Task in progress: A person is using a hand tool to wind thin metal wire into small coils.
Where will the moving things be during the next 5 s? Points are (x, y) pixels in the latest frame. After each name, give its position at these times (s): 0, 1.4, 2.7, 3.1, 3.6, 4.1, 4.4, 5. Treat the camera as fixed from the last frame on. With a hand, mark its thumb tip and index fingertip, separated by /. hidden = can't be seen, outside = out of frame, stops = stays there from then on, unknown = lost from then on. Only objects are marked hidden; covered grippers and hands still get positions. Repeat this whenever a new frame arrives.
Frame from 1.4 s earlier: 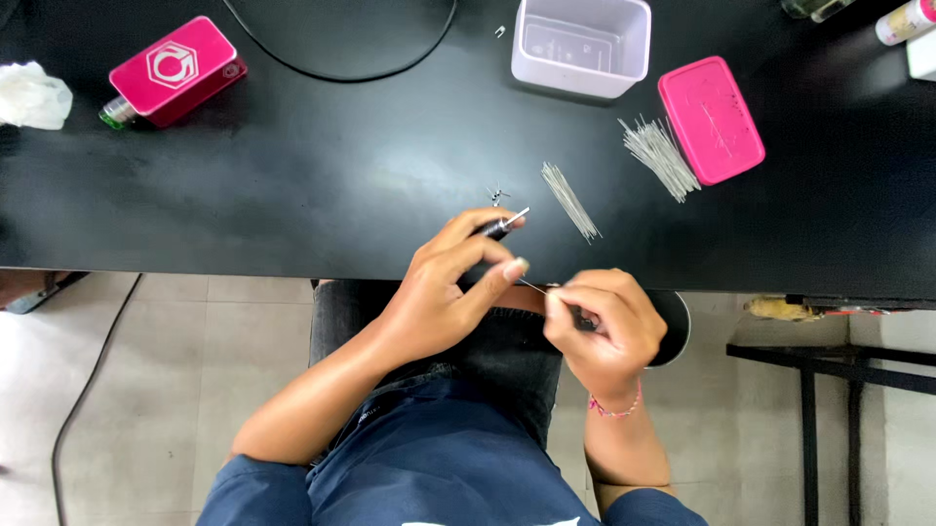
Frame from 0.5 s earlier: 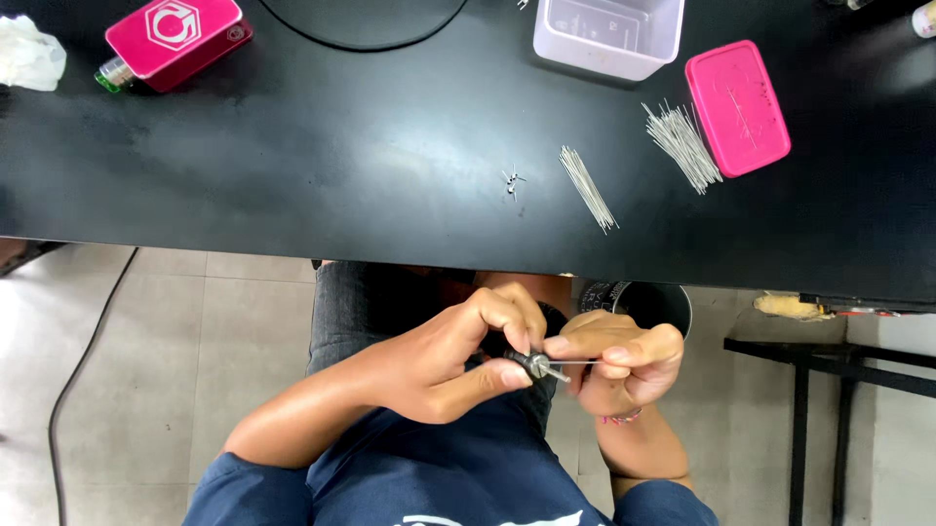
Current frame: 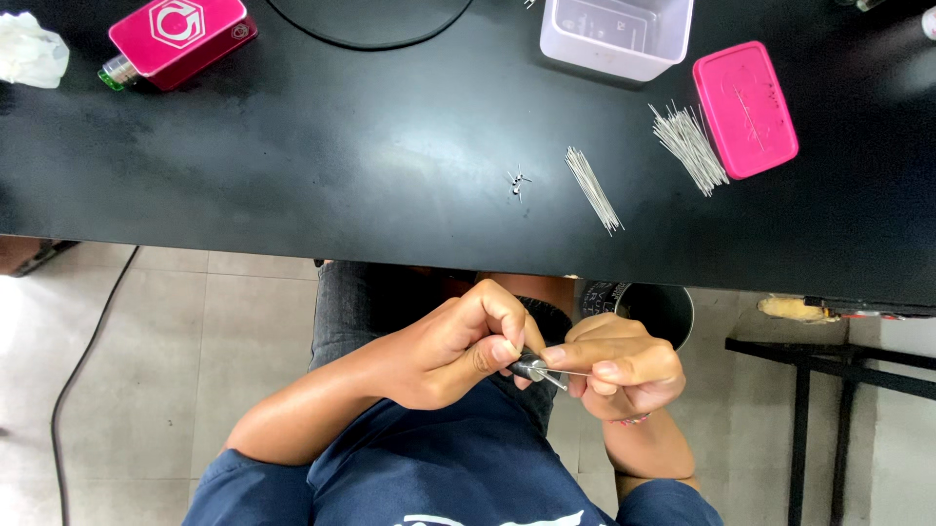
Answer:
black coiling jig with metal rod: (528, 367) (526, 302) (528, 303) (524, 305) (513, 282) (524, 278) (528, 284) (514, 276)
thin metal wire: (567, 373) (554, 264) (558, 260) (558, 261) (549, 345) (583, 269) (584, 283) (541, 352)
left hand: (514, 342)/(524, 351) (535, 317)/(544, 294) (534, 312)/(545, 292) (539, 318)/(553, 293) (543, 292)/(549, 280) (529, 273)/(550, 273) (537, 280)/(556, 280) (539, 275)/(547, 292)
right hand: (607, 386)/(599, 375) (560, 327)/(605, 314) (605, 308)/(602, 289) (566, 327)/(591, 300) (569, 259)/(579, 329) (571, 304)/(582, 293) (559, 319)/(584, 306) (609, 303)/(578, 277)

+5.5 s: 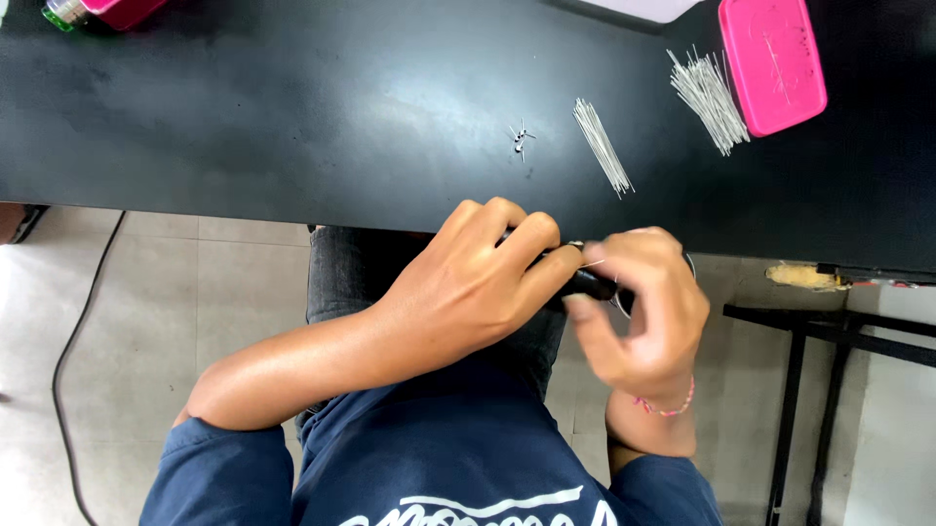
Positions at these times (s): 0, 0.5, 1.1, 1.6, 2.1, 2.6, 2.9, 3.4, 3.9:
black coiling jig with metal rod: (512, 238) (520, 245) (541, 258) (522, 247) (520, 251) (511, 242) (519, 248) (513, 260) (512, 179)
black cylindrical winding cap: (592, 285) (597, 297) (603, 283) (604, 297) (599, 297) (587, 287) (591, 298) (612, 289) (639, 185)
thin metal wire: (592, 264) hidden hidden hidden hidden hidden hidden hidden (531, 179)
left hand: (548, 243)/(559, 253) (549, 252)/(554, 275) (538, 237)/(563, 253) (554, 258)/(555, 281) (558, 259)/(560, 272) (558, 259)/(534, 282) (575, 266)/(553, 272) (579, 347)/(597, 287) (512, 201)/(506, 171)
right hand: (587, 291)/(587, 252) (633, 262)/(591, 234) (602, 308)/(594, 244) (636, 264)/(600, 234) (632, 278)/(567, 223) (595, 279)/(625, 238) (620, 278)/(592, 235) (658, 252)/(569, 214) (642, 184)/(628, 160)

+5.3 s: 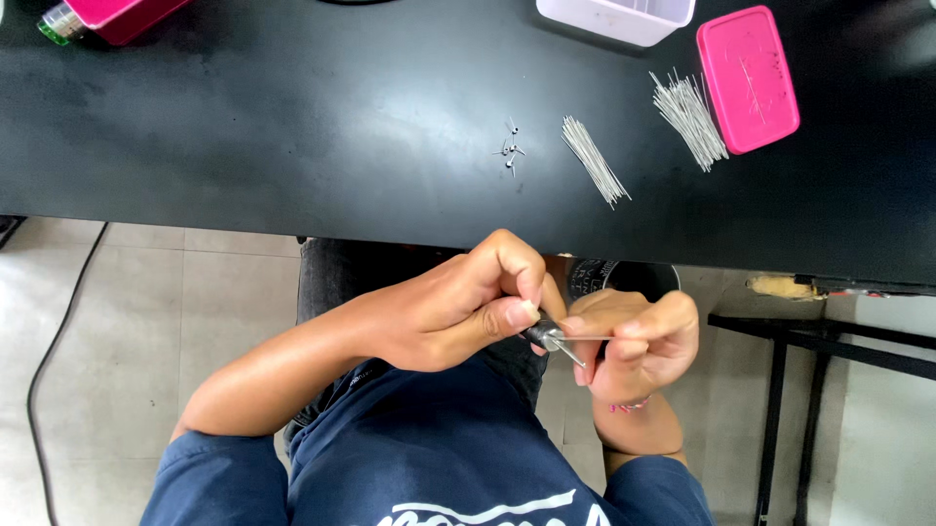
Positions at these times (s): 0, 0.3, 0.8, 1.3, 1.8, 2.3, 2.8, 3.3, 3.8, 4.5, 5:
black coiling jig with metal rod: (543, 333) (547, 333) (550, 331) (550, 290) (550, 289) (535, 285) (512, 255) (514, 260) (515, 264) (515, 269) (519, 274)
black cylindrical winding cap: hidden hidden hidden (624, 301) (603, 299) (579, 302) (592, 294) (588, 294) (599, 310) (589, 311) (591, 327)
thin metal wire: (588, 339) (587, 350) (580, 345) (591, 243) (581, 242) (572, 287) (563, 329) (590, 237) (540, 353) (568, 315) (590, 286)
left hand: (525, 306)/(524, 300) (529, 310)/(527, 303) (539, 334)/(585, 336) (552, 301)/(573, 276) (550, 300)/(564, 277) (545, 287)/(565, 273) (547, 255)/(560, 263) (545, 264)/(552, 273) (549, 271)/(547, 285) (546, 278)/(535, 307) (551, 277)/(562, 292)
right hand: (635, 342)/(624, 327) (619, 361)/(612, 343) (599, 338)/(617, 350) (631, 310)/(632, 282) (618, 312)/(611, 295) (590, 282)/(598, 295) (590, 312)/(591, 277) (568, 299)/(599, 282) (592, 311)/(586, 260) (607, 302)/(609, 276) (605, 310)/(574, 248)

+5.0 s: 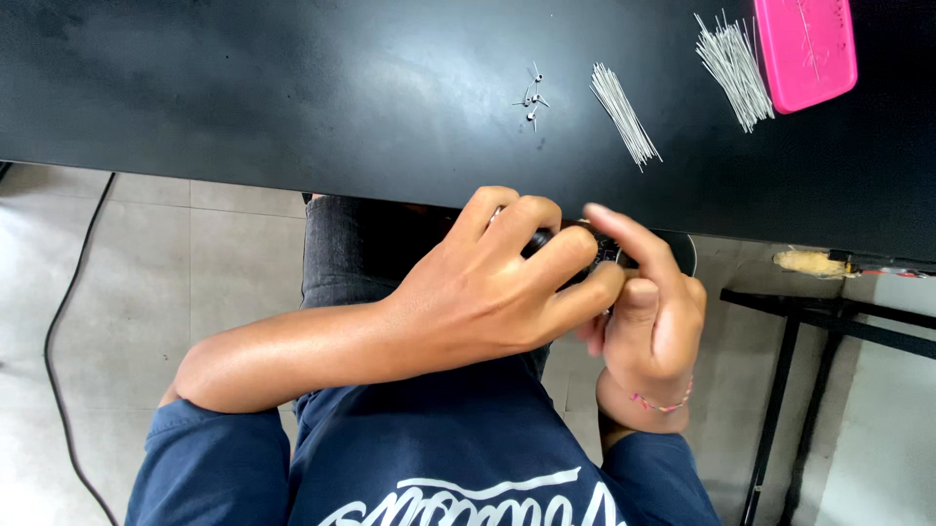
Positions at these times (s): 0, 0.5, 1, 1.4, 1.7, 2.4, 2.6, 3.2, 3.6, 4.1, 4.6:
black coiling jig with metal rod: (540, 241) (527, 233) (534, 235) (553, 245) (525, 223) (520, 247) (507, 222) (510, 108) (519, 72) (553, 176) (570, 324)
black cylindrical winding cap: (614, 302) (611, 275) (624, 285) (617, 278) (607, 274) (626, 284) (624, 284) (649, 160) (657, 170) hidden hidden
thin metal wire: hidden hidden hidden hidden hidden hidden hidden hidden hidden (623, 214) (606, 337)
left hand: (576, 246)/(586, 263) (564, 241)/(560, 266) (558, 237)/(567, 257) (553, 221)/(575, 243) (584, 244)/(556, 262) (600, 302)/(602, 285) (603, 302)/(590, 277) (532, 133)/(502, 51) (549, 126)/(538, 74) (556, 194)/(564, 183) (548, 299)/(548, 299)
right hand: (633, 285)/(599, 216) (606, 278)/(641, 263) (621, 275)/(605, 235) (635, 303)/(611, 233) (615, 271)/(640, 241) (676, 237)/(575, 201) (665, 249)/(603, 192) (628, 125)/(640, 123) (649, 115)/(643, 126) (646, 244)/(645, 240) (651, 339)/(636, 329)

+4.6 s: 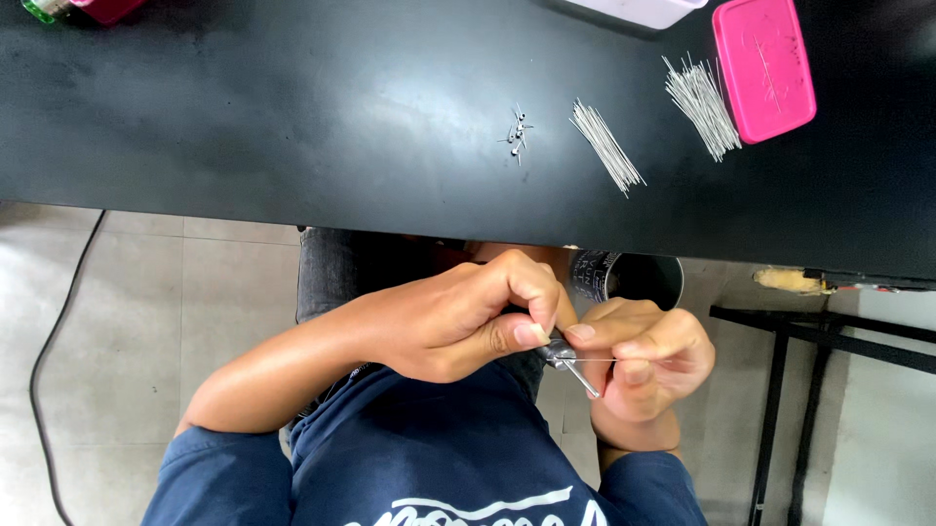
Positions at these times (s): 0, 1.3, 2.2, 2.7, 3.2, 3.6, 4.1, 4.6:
black coiling jig with metal rod: (556, 349) (556, 297) (530, 268) (523, 259) (531, 256) (528, 266) (540, 277) (527, 268)
black cylindrical winding cap: hidden (634, 304) (592, 291) (611, 302) (601, 303) (614, 308) (605, 311) (607, 325)
thin metal wire: (592, 359) (600, 245) (603, 267) (605, 278) (602, 284) (599, 289) (596, 294) (592, 277)
left hand: (535, 327)/(535, 326) (567, 312)/(580, 287) (577, 286)/(563, 270) (559, 261)/(573, 266) (559, 273)/(548, 296) (557, 271)/(551, 288) (539, 253)/(551, 278) (560, 277)/(571, 289)
right hand: (634, 360)/(620, 351) (628, 316)/(646, 297) (599, 243)/(592, 319) (600, 306)/(616, 294) (632, 276)/(640, 247) (611, 303)/(606, 266) (583, 320)/(602, 284) (636, 290)/(610, 252)

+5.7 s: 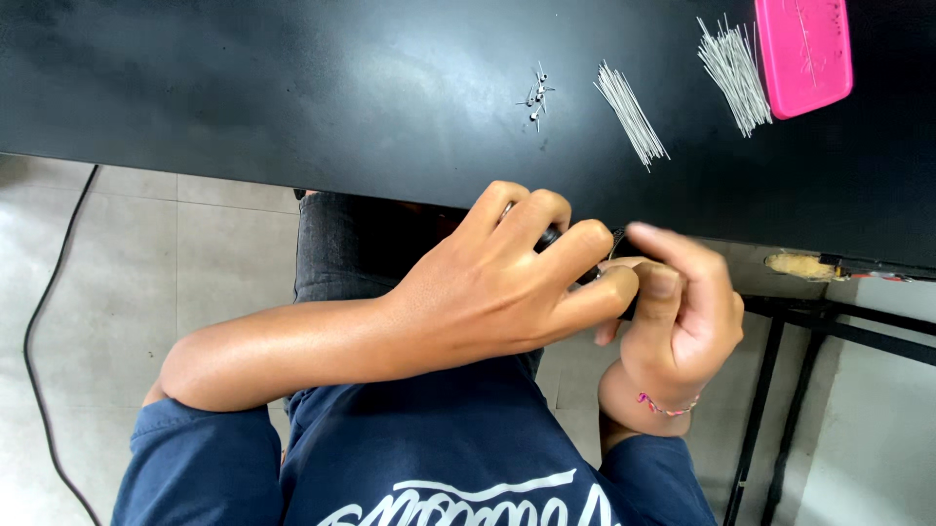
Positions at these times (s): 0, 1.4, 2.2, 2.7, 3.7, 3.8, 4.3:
black coiling jig with metal rod: (550, 237) (541, 233) (539, 198) (518, 85) (570, 334) stops
black cylindrical winding cap: (629, 304) (634, 288) (651, 199) (660, 157) hidden hidden hidden
thin metal wire: (613, 250) hidden (563, 205) (546, 87) hidden hidden hidden
left hand: (607, 264)/(587, 273) (574, 237)/(575, 257) (552, 234)/(540, 187) (555, 126)/(499, 64) (565, 293)/(572, 286) (565, 298)/(572, 291) (568, 303)/(575, 300)
right hand: (668, 269)/(635, 236) (622, 298)/(617, 237) (696, 198)/(716, 189) (652, 119)/(652, 134) (669, 339)/(660, 319) (657, 347)/(655, 333) (638, 364)/(638, 348)

